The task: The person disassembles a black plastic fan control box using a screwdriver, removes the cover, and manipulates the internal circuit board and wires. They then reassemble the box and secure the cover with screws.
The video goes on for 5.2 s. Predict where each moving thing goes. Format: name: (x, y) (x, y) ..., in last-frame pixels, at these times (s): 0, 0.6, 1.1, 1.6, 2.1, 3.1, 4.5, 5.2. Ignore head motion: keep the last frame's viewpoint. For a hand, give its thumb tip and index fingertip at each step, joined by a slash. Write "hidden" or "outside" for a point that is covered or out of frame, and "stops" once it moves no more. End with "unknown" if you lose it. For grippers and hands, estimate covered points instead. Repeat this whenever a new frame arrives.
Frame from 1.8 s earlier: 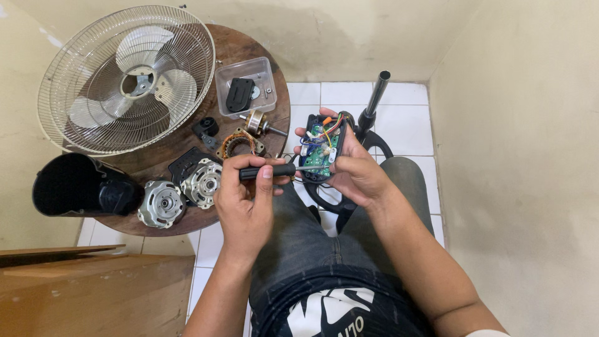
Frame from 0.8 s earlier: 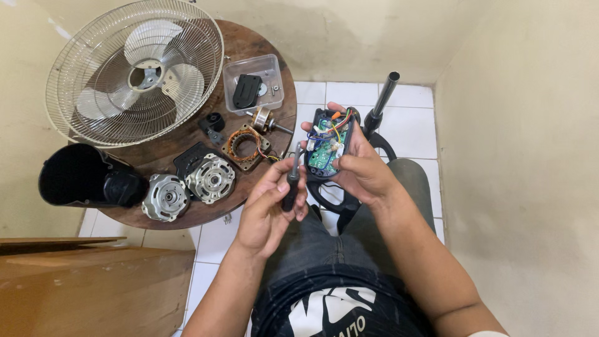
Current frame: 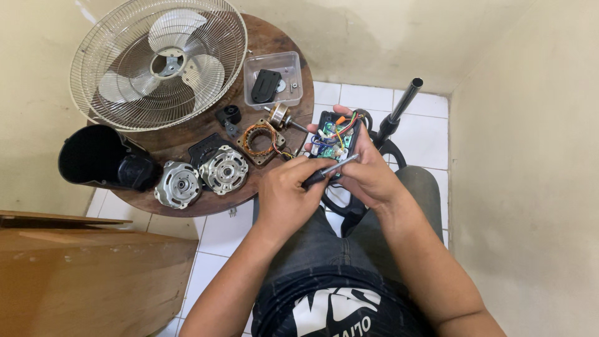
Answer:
black-handled screwdriver: (328, 170) (324, 170) (330, 172) (329, 179) (331, 183) (332, 179) (322, 183) (322, 183)
left hand: (329, 172)/(332, 159) (323, 175)/(326, 163) (318, 183)/(323, 165) (319, 191)/(325, 167) (324, 189)/(325, 166) (319, 186)/(323, 163) (309, 187)/(323, 168) (312, 186)/(324, 167)
right hand: (332, 170)/(336, 107) (355, 166)/(333, 109) (365, 149)/(326, 107) (379, 120)/(325, 109) (379, 120)/(326, 108) (381, 120)/(327, 104) (377, 124)/(326, 106) (377, 123)/(329, 104)

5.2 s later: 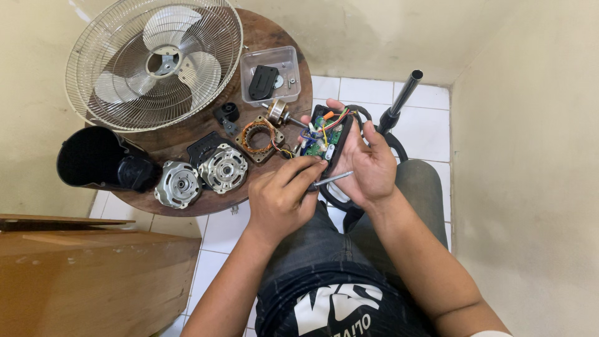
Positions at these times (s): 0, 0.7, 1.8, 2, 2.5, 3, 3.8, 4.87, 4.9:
black-handled screwdriver: (321, 182) (321, 180) (321, 180) (323, 181) (320, 179) (300, 173) stops
left hand: (311, 184)/(323, 165) (318, 177)/(321, 166) (320, 177)/(321, 162) (319, 180)/(324, 162) (317, 179)/(324, 161) (309, 171)/(300, 160) (305, 183)/(299, 170) (302, 178)/(297, 164) (303, 178)/(296, 163)
right hand: (375, 120)/(326, 101) (371, 124)/(326, 102) (374, 121)/(328, 101) (376, 119)/(332, 100) (376, 118)/(329, 100) (351, 141)/(331, 101) (344, 141)/(335, 100) stops

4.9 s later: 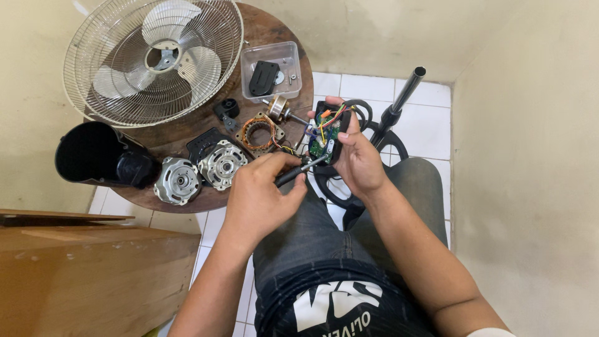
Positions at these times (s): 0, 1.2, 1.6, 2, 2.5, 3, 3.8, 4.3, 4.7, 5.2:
black fan control box with circuit board and wires: (328, 133) (331, 134) (332, 133) (333, 134) (334, 133) (333, 135) (332, 136) (340, 141) (350, 143) (346, 148)
black-handled screwdriver: (298, 171) (294, 161) (295, 156) (296, 154) (296, 154) (298, 159) (298, 161) (310, 166) (320, 170) (320, 179)
left hand: (302, 176)/(296, 161) (297, 164)/(284, 157) (285, 154)/(279, 142) (290, 153)/(279, 138) (290, 155)/(283, 140) (297, 160)/(289, 144) (293, 160)/(287, 135) (308, 172)/(316, 155) (319, 174)/(312, 167) (324, 181)/(321, 177)
right hand: (342, 136)/(327, 100) (348, 126)/(330, 100) (351, 126)/(332, 99) (352, 127)/(332, 100) (353, 125)/(333, 97) (353, 127)/(332, 101) (352, 129)/(331, 101) (360, 128)/(336, 107) (363, 121)/(343, 106) (355, 127)/(336, 116)

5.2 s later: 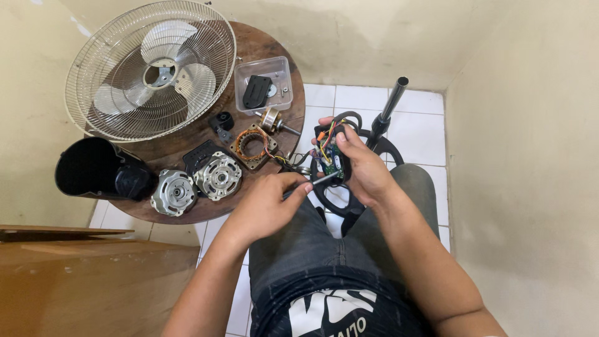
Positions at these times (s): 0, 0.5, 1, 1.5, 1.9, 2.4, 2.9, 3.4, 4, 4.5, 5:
black fan control box with circuit board and wires: (332, 154) (332, 157) (329, 158) (320, 161) (321, 161) (321, 162) (321, 160) (322, 161) (321, 161) (314, 163) (312, 164)
black-handled screwdriver: (307, 185) (306, 183) (308, 188) (297, 190) (298, 197) (295, 185) (294, 184) (296, 180) (290, 177) (286, 175) (285, 176)
left hand: (311, 188)/(308, 183) (310, 190)/(304, 181) (308, 198)/(307, 179) (294, 204)/(306, 183) (288, 210)/(312, 190) (294, 199)/(304, 177) (295, 189)/(305, 175) (283, 196)/(307, 176) (282, 193)/(300, 171) (289, 187)/(294, 168) (289, 189)/(293, 171)
right hand: (341, 133)/(322, 123) (339, 136)/(322, 126) (336, 139)/(318, 130) (329, 139)/(310, 130) (330, 137)/(310, 130) (332, 136)/(310, 129) (325, 137)/(307, 128) (325, 138)/(307, 132) (326, 137)/(307, 132) (321, 137)/(300, 131) (319, 137)/(299, 132)

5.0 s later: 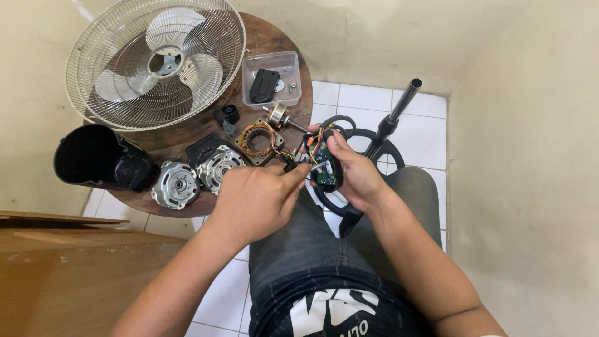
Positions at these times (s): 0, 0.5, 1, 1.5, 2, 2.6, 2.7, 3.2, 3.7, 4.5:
black-handled screwdriver: (299, 173) (300, 175) (298, 179) (300, 174) (295, 175) (296, 173) (296, 173) (301, 191) (305, 185) (305, 179)
left hand: (302, 186)/(307, 168) (303, 188)/(308, 168) (304, 182)/(312, 169) (298, 187)/(312, 170) (298, 182)/(300, 158) (288, 183)/(294, 169) (289, 183)/(292, 172) (307, 197)/(302, 192) (313, 190)/(305, 187) (312, 183)/(306, 179)

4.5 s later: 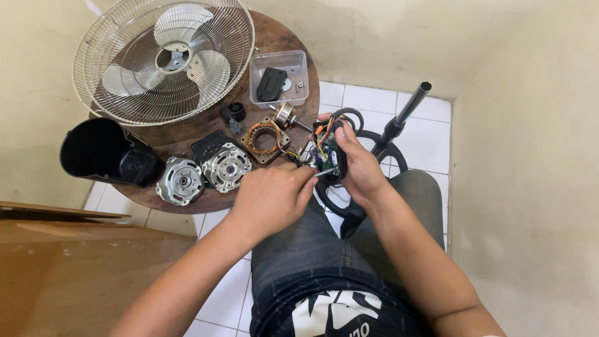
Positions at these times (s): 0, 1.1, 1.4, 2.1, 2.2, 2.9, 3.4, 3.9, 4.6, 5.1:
black fan control box with circuit board and wires: (330, 152) (346, 117) (341, 124) (342, 132) (342, 133) (347, 135) (347, 134) (340, 136) stops
black-handled screwdriver: (307, 178) (317, 140) (319, 155) (319, 154) (319, 154) (327, 154) (324, 156) (316, 159) stops
left hand: (314, 182)/(308, 178) (322, 151)/(323, 137) (329, 158)/(325, 162) (310, 159)/(307, 157) (310, 158)/(309, 157) (333, 158)/(322, 158) (326, 160)/(318, 162) (321, 158)/(316, 179) (323, 160)/(314, 164) (316, 162)/(313, 159)
right hand: (340, 126)/(320, 118) (358, 90)/(338, 80) (351, 97)/(331, 88) (353, 104)/(334, 97) (352, 105)/(333, 100) (363, 105)/(341, 100) (359, 109)/(339, 101) (347, 116)/(331, 108) (348, 112)/(333, 104) (350, 111)/(331, 104)

